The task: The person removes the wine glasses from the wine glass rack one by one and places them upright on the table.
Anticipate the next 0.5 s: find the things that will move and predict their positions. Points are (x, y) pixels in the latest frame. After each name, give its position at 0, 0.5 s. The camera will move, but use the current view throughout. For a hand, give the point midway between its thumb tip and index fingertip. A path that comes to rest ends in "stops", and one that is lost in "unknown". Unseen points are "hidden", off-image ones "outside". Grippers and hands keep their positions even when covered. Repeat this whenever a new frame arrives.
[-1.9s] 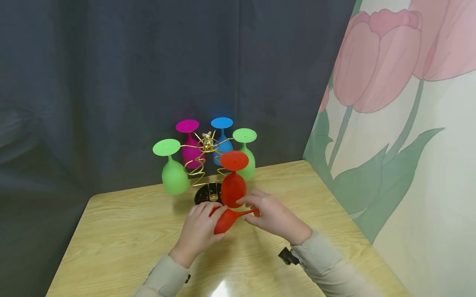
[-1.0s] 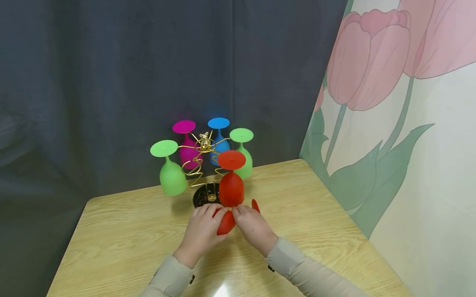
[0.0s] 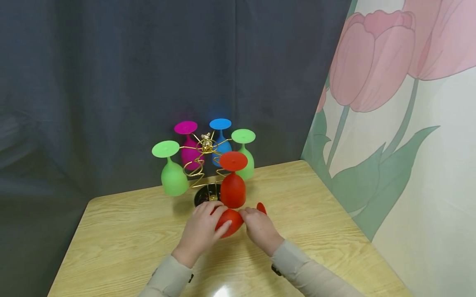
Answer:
red plastic wine glass: (235, 219) (247, 216)
left hand: (234, 216) (213, 187)
right hand: (250, 220) (265, 218)

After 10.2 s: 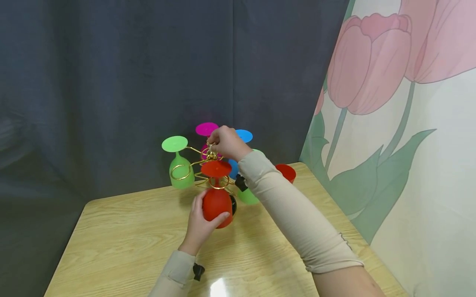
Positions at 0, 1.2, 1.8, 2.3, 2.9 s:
red plastic wine glass: (217, 200) (206, 202) (206, 210) (205, 219) (212, 221)
left hand: (224, 200) (214, 202) (213, 210) (212, 222) (217, 224)
right hand: (214, 146) (215, 146) (214, 147) (214, 145) (238, 149)

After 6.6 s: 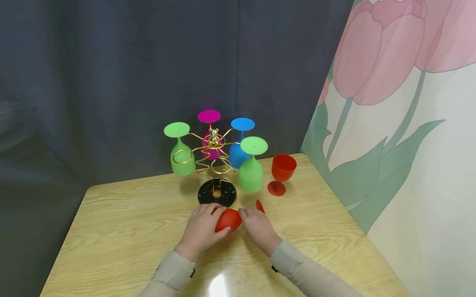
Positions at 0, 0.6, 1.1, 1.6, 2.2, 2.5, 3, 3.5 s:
red plastic wine glass: (234, 218) (244, 211) (263, 201) (280, 197) (290, 194) stops
left hand: (233, 218) (220, 200) (210, 161) (216, 136) (221, 129) stops
right hand: (249, 215) (261, 213) (275, 209) (281, 204) (286, 200) stops

